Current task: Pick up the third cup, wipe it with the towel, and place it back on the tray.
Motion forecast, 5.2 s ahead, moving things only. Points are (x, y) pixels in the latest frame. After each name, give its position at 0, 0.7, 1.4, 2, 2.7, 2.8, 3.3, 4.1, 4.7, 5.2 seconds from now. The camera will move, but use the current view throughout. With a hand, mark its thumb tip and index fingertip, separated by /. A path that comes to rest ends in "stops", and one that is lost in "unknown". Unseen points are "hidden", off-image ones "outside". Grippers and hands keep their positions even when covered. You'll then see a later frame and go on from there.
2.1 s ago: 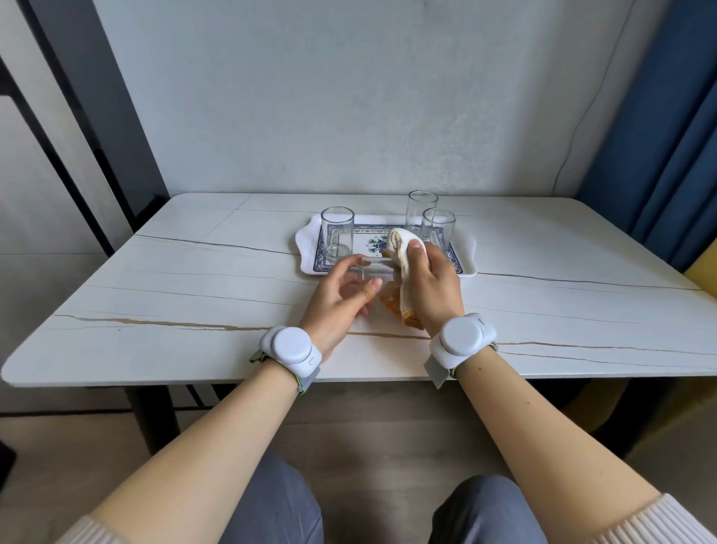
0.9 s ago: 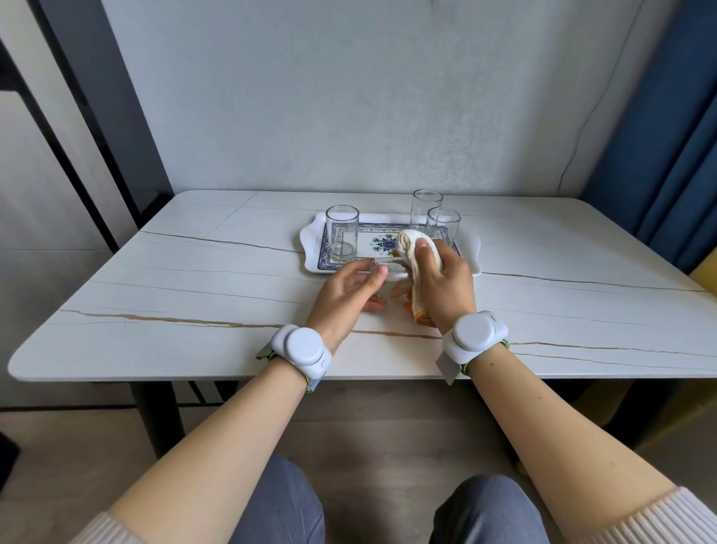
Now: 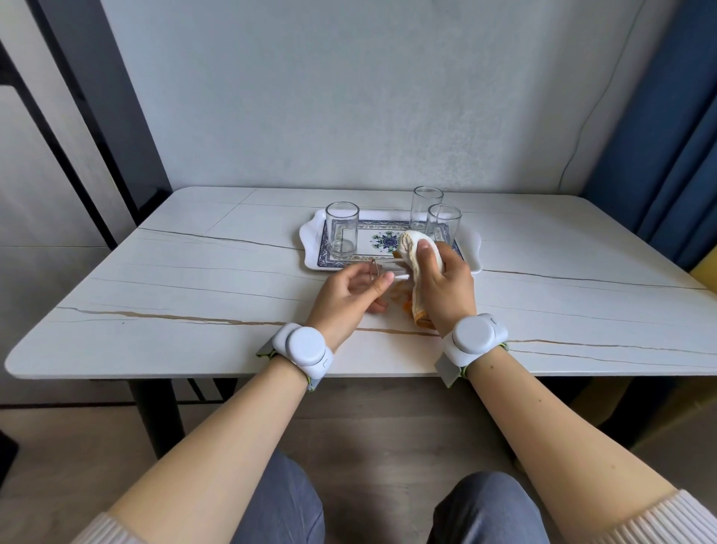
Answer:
clear glass cup: (391, 276) (382, 266) (372, 270) (372, 266) (375, 268) (379, 266) (382, 274) stops
white towel with orange trim: (418, 275) (404, 285) (432, 260) (390, 250) (399, 258) (403, 256) (408, 272) (415, 276) (409, 272) (418, 254)
left hand: (392, 277)/(383, 267) (396, 284)/(383, 258) (377, 262)/(369, 259) (378, 264)/(381, 252) (368, 251)/(371, 254) (367, 253)/(373, 260) (372, 259)/(374, 263) (387, 283)/(381, 258) (376, 269)/(377, 258) (393, 289)/(383, 262)
right hand: (425, 242)/(415, 258) (419, 250)/(401, 277) (438, 232)/(433, 243) (400, 232)/(385, 245) (395, 227)/(388, 234) (400, 226)/(392, 235) (410, 241)/(402, 250) (416, 242)/(406, 250) (408, 241)/(400, 248) (433, 218)/(413, 226)

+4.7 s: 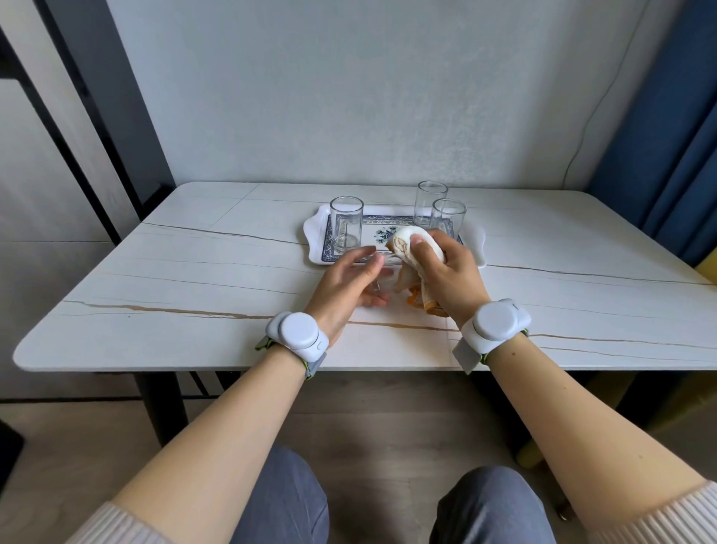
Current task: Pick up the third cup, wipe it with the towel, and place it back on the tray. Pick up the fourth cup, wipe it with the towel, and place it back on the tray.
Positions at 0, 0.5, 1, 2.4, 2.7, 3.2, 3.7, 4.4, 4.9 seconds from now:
clear glass cup: (388, 270) (387, 269) (366, 258) (377, 186) (380, 185) (373, 201) (365, 207) stops
clear glass cup: (346, 223) (346, 223) (346, 223) (346, 223) (346, 223) (346, 223) (346, 223) (360, 215) (360, 258)
white towel with orange trim: (414, 266) (423, 248) (386, 253) (413, 279) stops
left hand: (381, 263)/(381, 252) (398, 284)/(387, 256) (377, 269)/(367, 253) (389, 199)/(369, 164) (393, 194)/(371, 166) (380, 206)/(368, 185) (389, 198)/(356, 175) (371, 210)/(348, 200) (350, 244)/(339, 249)
right hand: (414, 235)/(405, 242) (438, 212)/(418, 221) (393, 232)/(387, 227) (429, 249)/(418, 260) (426, 249)/(415, 260) (427, 251)/(416, 267) (428, 249)/(416, 262) (428, 249)/(415, 261) (427, 247)/(416, 254)

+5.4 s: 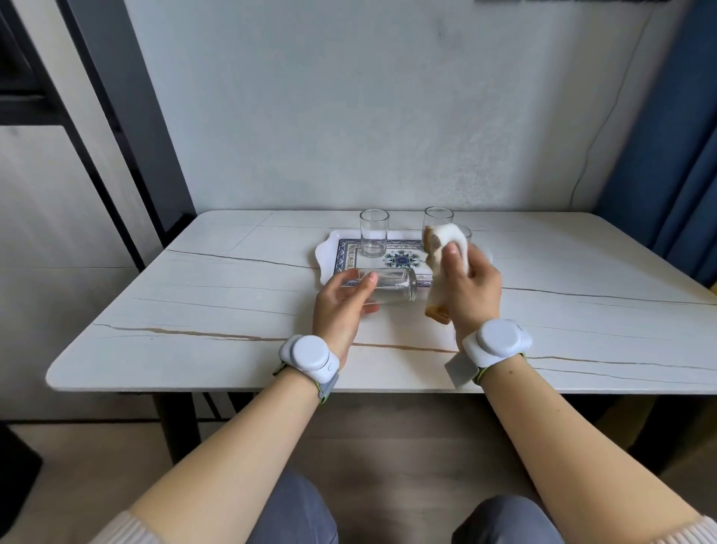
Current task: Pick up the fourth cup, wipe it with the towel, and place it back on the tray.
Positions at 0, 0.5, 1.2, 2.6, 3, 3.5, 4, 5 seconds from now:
clear glass cup: (384, 285) (383, 291) (399, 289) (404, 295) (403, 295) (390, 277) (377, 278) (387, 290)
white towel with orange trim: (441, 267) (409, 291) (424, 288) (427, 292) (426, 292) (412, 296) (426, 305) (412, 267)
left hand: (372, 276)/(367, 273) (390, 296)/(381, 274) (398, 293)/(393, 273) (404, 309)/(400, 275) (402, 308)/(399, 279) (402, 296)/(390, 270) (384, 279)/(373, 278) (392, 292)/(389, 269)
right hand: (449, 247)/(435, 253) (408, 263)/(398, 270) (420, 260)/(414, 273) (430, 264)/(421, 278) (428, 263)/(419, 277) (413, 273)/(404, 279) (419, 277)/(409, 297) (430, 238)/(406, 253)

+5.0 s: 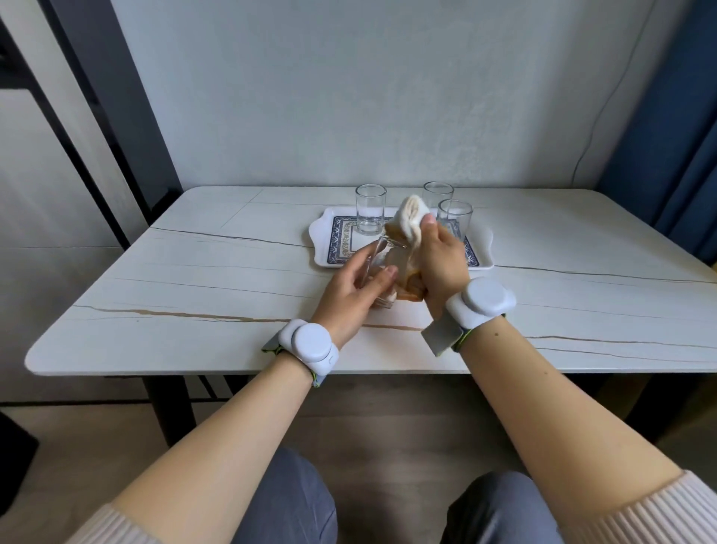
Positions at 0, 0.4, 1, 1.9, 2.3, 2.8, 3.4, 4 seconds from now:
clear glass cup: (384, 269) (374, 275) (384, 266) (389, 271) (388, 274) (385, 262) (358, 256) (363, 255)
white towel with orange trim: (410, 245) (380, 250) (414, 255) (422, 265) (421, 270) (410, 244) (385, 267) (410, 283)
left hand: (389, 271)/(386, 247) (396, 272)/(385, 255) (378, 253)/(381, 262) (387, 267)/(382, 255) (396, 290)/(388, 260) (392, 275)/(388, 260) (372, 263)/(365, 256) (373, 263)/(352, 246)
right hand: (429, 214)/(404, 230) (373, 242)/(369, 243) (410, 220)/(401, 234) (415, 234)/(405, 245) (410, 234)/(403, 249) (411, 212)/(396, 215) (388, 238)/(388, 270) (402, 251)/(407, 287)

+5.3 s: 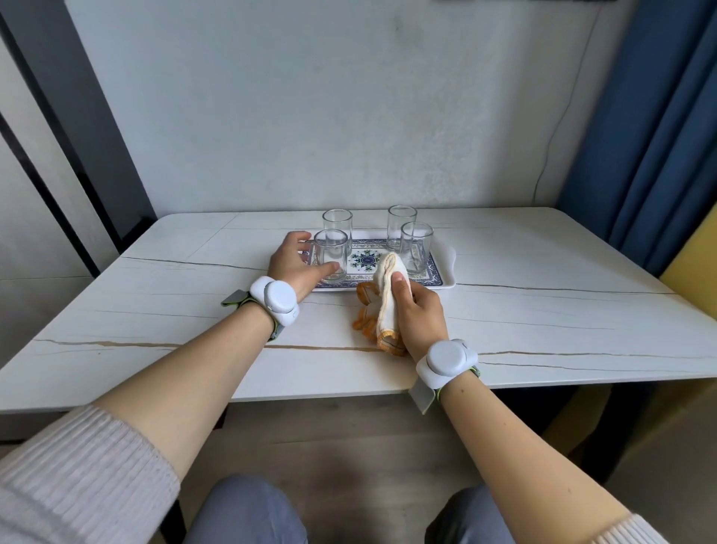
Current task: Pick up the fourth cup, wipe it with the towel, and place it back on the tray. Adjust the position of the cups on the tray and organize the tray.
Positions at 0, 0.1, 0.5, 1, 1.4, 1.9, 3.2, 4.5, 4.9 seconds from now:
clear glass cup: (329, 256) (331, 256) (331, 256) (331, 256) (331, 256) (332, 252) (310, 228) hidden (318, 214)
white towel with orange trim: (384, 303) (400, 300) (500, 297) (487, 287) stops
left hand: (335, 265)/(310, 237) (327, 263)/(302, 237) (332, 261)/(314, 241) (321, 261)/(299, 241) (333, 259)/(309, 233) (344, 256)/(321, 238) (318, 231)/(303, 214) (381, 203)/(371, 176) (401, 221)/(408, 195)
right hand: (398, 271)/(386, 297) (414, 267)/(408, 297) (511, 294)/(506, 281) (471, 289)/(489, 279) (423, 213)/(430, 210) (353, 187)/(354, 190) (335, 229)/(351, 212) (393, 199)/(415, 183) (406, 244)/(429, 226)

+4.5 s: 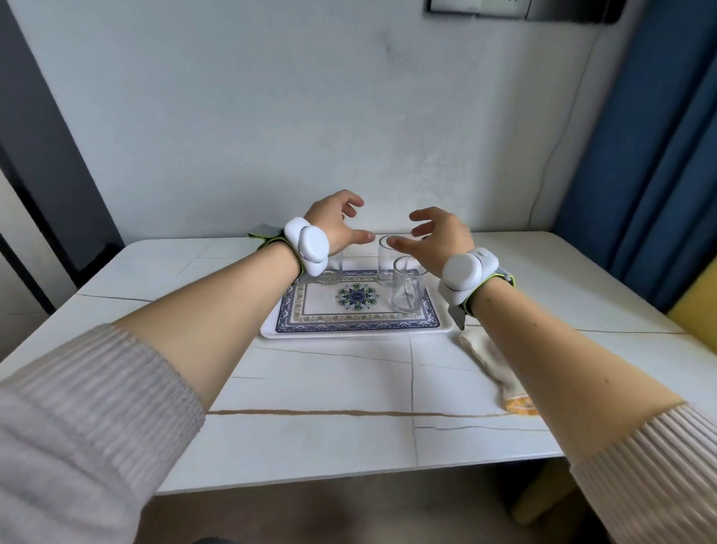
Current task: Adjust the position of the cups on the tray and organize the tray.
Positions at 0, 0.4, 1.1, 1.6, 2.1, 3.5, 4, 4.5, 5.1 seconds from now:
clear glass cup: (329, 265) (329, 265) (329, 265) (329, 265) (329, 265) (329, 265) (359, 233) (369, 223) (371, 223)
clear glass cup: hidden (303, 251) (303, 251) (303, 251) (303, 251) (303, 251) (333, 233) (345, 223) (345, 224)
clear glass cup: (391, 259) (391, 259) (366, 258) (361, 255) (361, 254) (367, 250) (386, 232) (393, 223) (395, 222)
clear glass cup: (407, 284) (413, 283) (409, 270) (393, 256) (391, 255) (395, 250) (410, 233) (417, 223) (420, 223)
white tray with blue floral pattern: (356, 297) (356, 297) (356, 297) (356, 297) (356, 297) (366, 287) (385, 265) (393, 254) (396, 253)
left hand: (374, 237)/(362, 206) (396, 253)/(402, 224) (371, 254)/(376, 224) (368, 251)/(370, 222) (368, 250)/(361, 215) (313, 321)/(284, 281) (340, 291)/(314, 255) (351, 277)/(326, 243) (353, 277)/(327, 245)
right hand: (387, 235)/(411, 215) (402, 282)/(426, 259) (402, 267)/(418, 249) (388, 254)/(405, 238) (385, 255)/(410, 232) (404, 320)/(437, 280) (425, 291)/(452, 254) (435, 277)/(456, 243) (439, 274)/(459, 247)

